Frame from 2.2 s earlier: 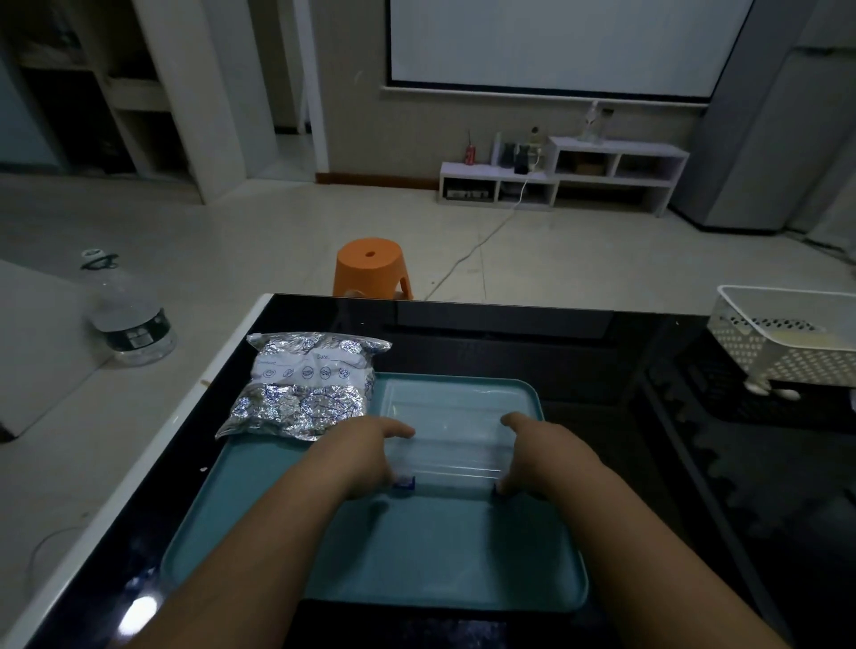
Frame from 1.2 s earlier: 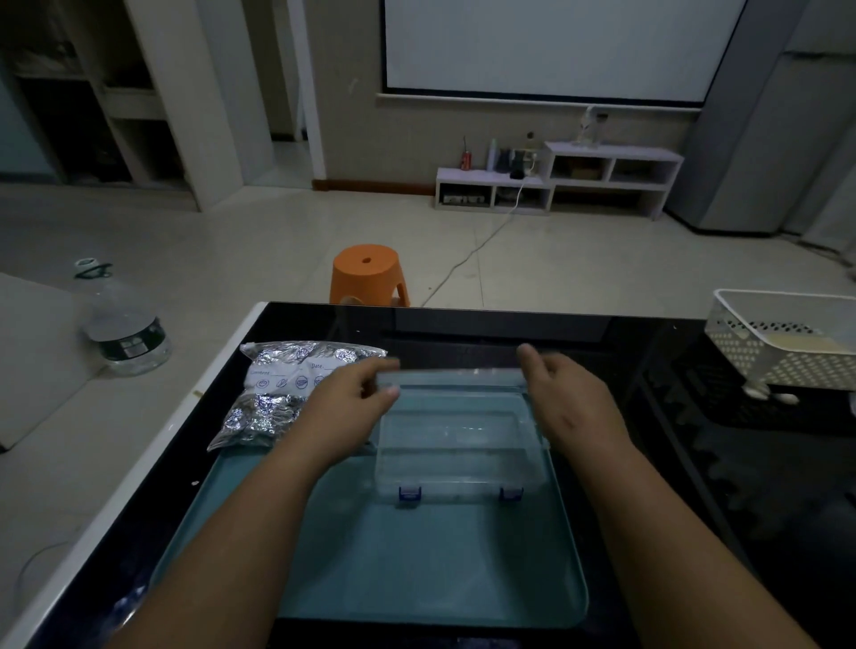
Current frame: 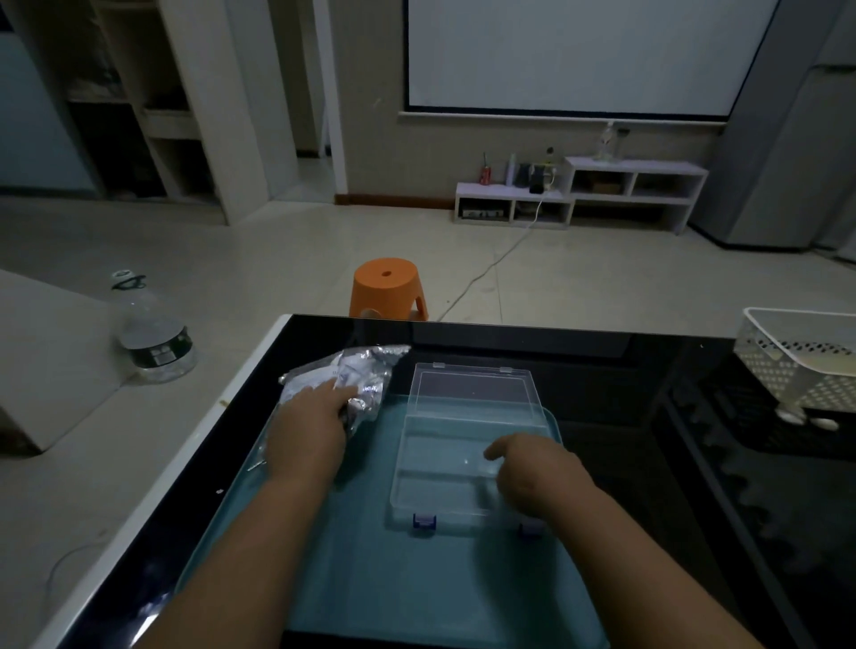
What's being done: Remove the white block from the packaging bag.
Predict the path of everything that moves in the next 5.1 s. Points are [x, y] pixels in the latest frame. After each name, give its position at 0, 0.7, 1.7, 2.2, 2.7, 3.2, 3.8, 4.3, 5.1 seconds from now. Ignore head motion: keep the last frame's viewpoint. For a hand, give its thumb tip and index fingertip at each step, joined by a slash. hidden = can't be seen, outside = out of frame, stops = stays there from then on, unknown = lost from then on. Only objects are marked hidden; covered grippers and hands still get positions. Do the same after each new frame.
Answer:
silver foil zip bag: [337, 385] [489, 393] [450, 436] [447, 434] [464, 447] [453, 421] [412, 399] [411, 400] [437, 395]
left hand: [331, 408]/[359, 382] [446, 456]/[485, 439] [368, 364]/[378, 367] [388, 361]/[397, 362] [432, 359]/[439, 359] [387, 344]/[400, 357] [304, 335]/[323, 335] [298, 346]/[313, 343] [401, 405]/[388, 367]
right hand: [514, 474]/[483, 446] [495, 394]/[496, 399] [493, 405]/[520, 384] [477, 370]/[477, 350] [451, 351]/[442, 339] [489, 346]/[485, 354] [535, 320]/[523, 335] [478, 353]/[472, 374] [466, 406]/[468, 397]

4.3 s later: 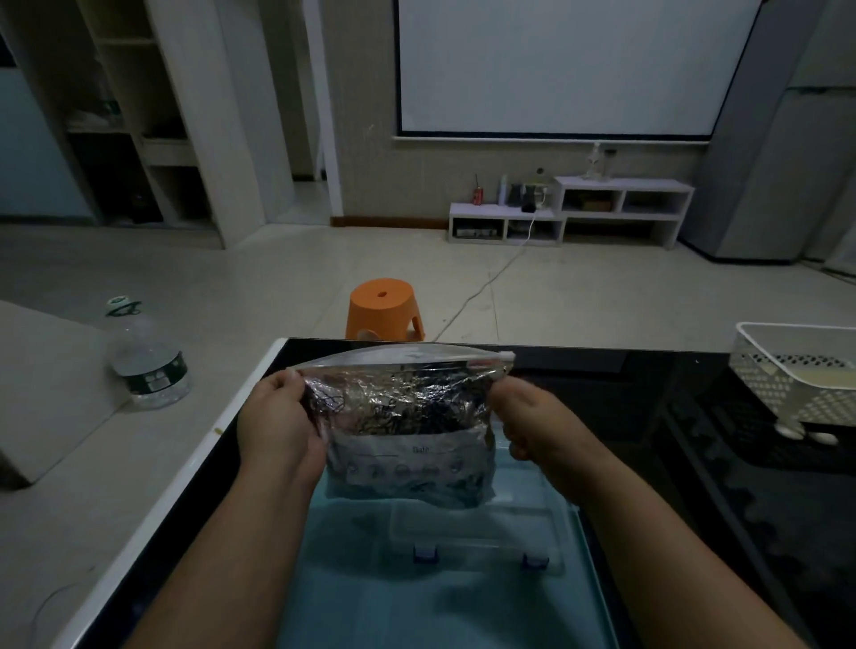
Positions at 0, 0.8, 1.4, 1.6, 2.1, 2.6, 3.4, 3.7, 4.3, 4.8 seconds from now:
transparent storage box with blue latches: [481, 525] [481, 525] [481, 525] [481, 525] [481, 525] [481, 525] [480, 487] [483, 489] [494, 488] [494, 488]
silver foil zip bag: [408, 428] [435, 421] [379, 405] [348, 416] [339, 427] [333, 449] [315, 431] [316, 429] [327, 424] [319, 447]
loose pile of white cotton pads: hidden hidden [372, 398] [341, 417] [328, 462] [323, 510] [311, 487] [312, 485] hidden hidden
left hand: [293, 373]/[309, 371] [398, 431]/[385, 392] [330, 431]/[329, 380] [303, 413]/[312, 376] [262, 379]/[287, 414] [293, 442]/[292, 434] [272, 422]/[274, 415] [272, 420]/[274, 412] [264, 379]/[293, 397] [282, 394]/[288, 393]
right hand: [474, 378]/[469, 399] [464, 430]/[465, 422] [438, 416]/[407, 432] [395, 425]/[385, 407] [375, 442]/[390, 369] [378, 425]/[401, 381] [414, 499]/[416, 496] [427, 474]/[418, 476] [373, 436]/[372, 423] [355, 398]/[355, 392]

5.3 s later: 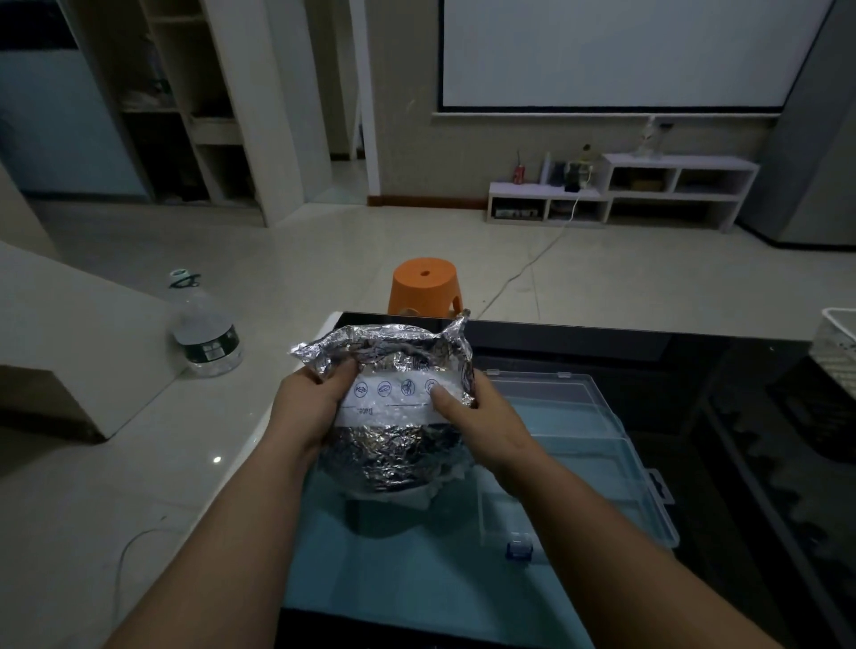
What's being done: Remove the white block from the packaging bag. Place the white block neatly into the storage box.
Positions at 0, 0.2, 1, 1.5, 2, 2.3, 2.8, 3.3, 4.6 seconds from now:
silver foil zip bag: [395, 408] [399, 408] [404, 391] [403, 385] [409, 386] [403, 390] [411, 388] [412, 376] [404, 384]
loose pile of white cotton pads: [405, 495] [403, 499] [404, 505] [403, 501] [403, 495] [400, 501] [405, 504] [426, 522] [426, 522]
left hand: [356, 361]/[355, 370] [363, 357]/[361, 361] [366, 383]/[360, 384] [363, 376]/[346, 368] [354, 389]/[340, 389] [366, 400]/[343, 378] [379, 389]/[353, 370] [363, 398]/[342, 378] [393, 445]/[400, 437]
right hand: [430, 381]/[435, 374] [441, 380]/[440, 406] [461, 396]/[462, 424] [460, 397]/[457, 412] [471, 417]/[458, 412] [455, 409]/[447, 405] [453, 393]/[454, 385] [462, 397]/[459, 373] [457, 472]/[449, 456]

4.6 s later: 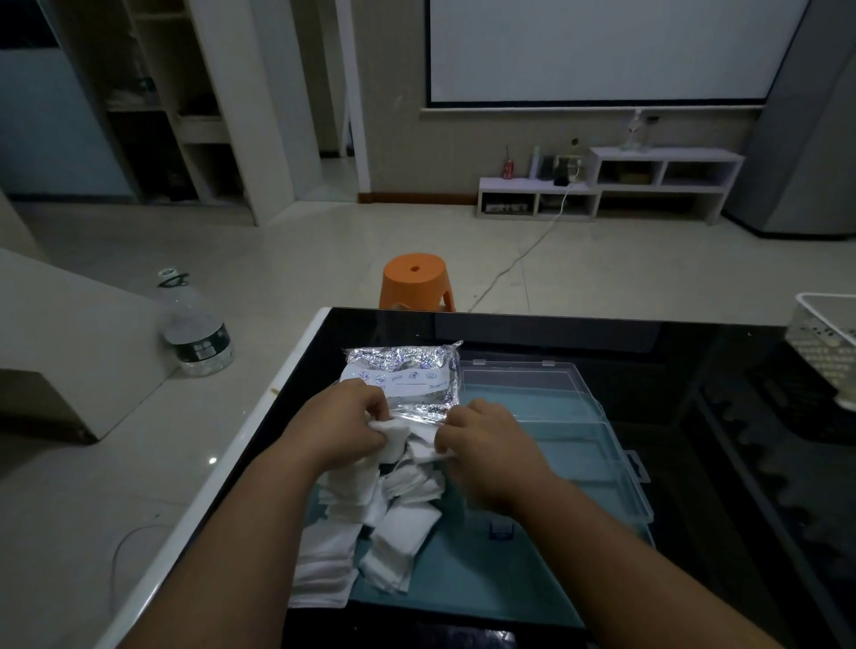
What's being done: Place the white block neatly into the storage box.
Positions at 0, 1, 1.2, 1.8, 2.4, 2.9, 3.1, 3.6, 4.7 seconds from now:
small stack of white cotton pads: [417, 439] [515, 397] [519, 392] [479, 385] [471, 383] [488, 382] [518, 369] [493, 387] [500, 383]
left hand: [379, 433]/[384, 425] [388, 367]/[386, 359] [401, 363]/[400, 357] [432, 370]/[437, 356] [432, 370]/[436, 355] [424, 360]/[422, 353] [431, 365]/[425, 353] [462, 390]/[472, 363] [455, 390]/[456, 352]
right hand: [441, 458]/[434, 442] [522, 407]/[523, 382] [528, 400]/[529, 371] [511, 391]/[517, 373] [502, 403]/[494, 382] [498, 393]/[512, 370] [522, 374]/[537, 355] [499, 394]/[504, 372] [511, 395]/[517, 377]

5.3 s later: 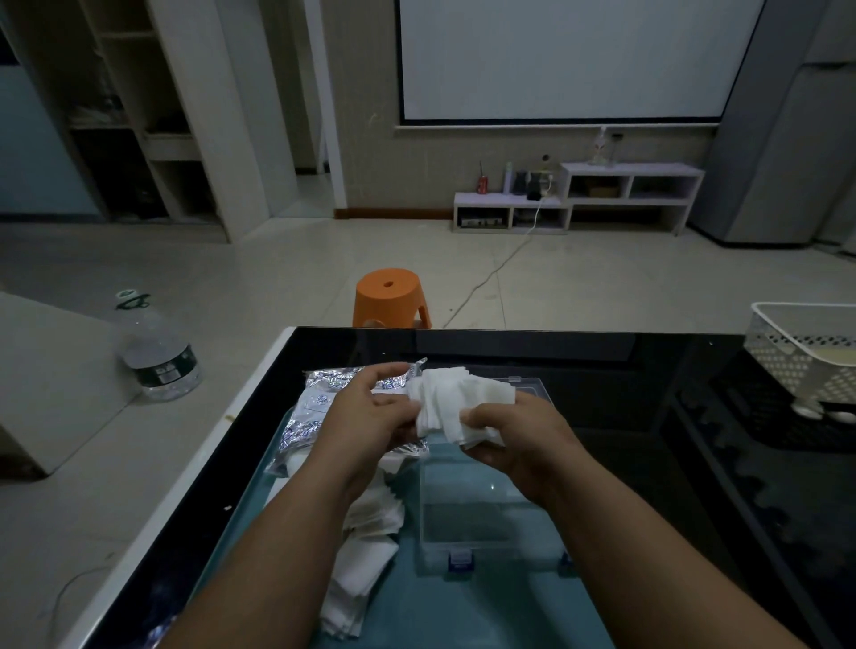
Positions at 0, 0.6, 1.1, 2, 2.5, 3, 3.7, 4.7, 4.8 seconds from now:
small stack of white cotton pads: [455, 404] [458, 407] [461, 405] [463, 398] [463, 397] [452, 401] [438, 408] [444, 452] [440, 456]
left hand: [419, 406]/[412, 371] [416, 404]/[417, 370] [417, 401]/[405, 358] [410, 407]/[398, 361] [412, 405]/[396, 362] [431, 407]/[415, 361] [433, 409]/[411, 362] [432, 424]/[442, 436] [421, 426]/[431, 433]
right hand: [462, 418]/[468, 396] [460, 422]/[465, 403] [466, 409]/[482, 387] [486, 396]/[489, 383] [484, 394]/[484, 375] [460, 398]/[466, 385] [459, 392]/[463, 396] [437, 466]/[439, 416] [440, 468]/[440, 419]

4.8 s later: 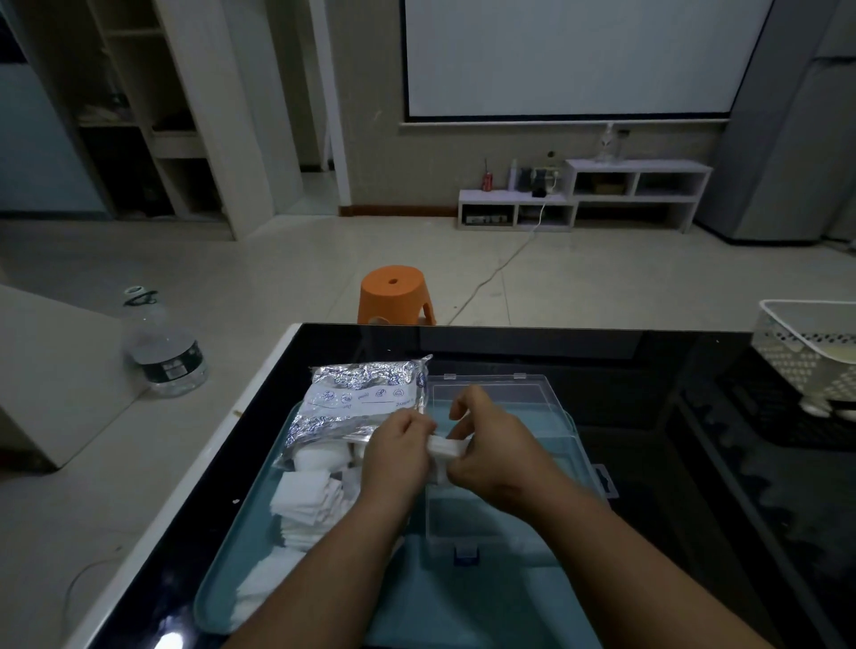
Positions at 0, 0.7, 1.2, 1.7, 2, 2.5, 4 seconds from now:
small stack of white cotton pads: [445, 451] [444, 459] [457, 425] [453, 439] [455, 447] [451, 452] [452, 462]
left hand: [426, 422]/[437, 428] [413, 431]/[421, 420] [437, 411]/[439, 401] [448, 426]/[434, 418] [443, 436]/[439, 424] [450, 449]/[441, 425] [435, 448]/[449, 439]
right hand: [446, 463]/[446, 414] [430, 475]/[443, 451] [453, 441]/[467, 431] [466, 438]/[473, 429] [467, 442]/[468, 440] [455, 447]/[464, 447] [472, 452]/[460, 443]

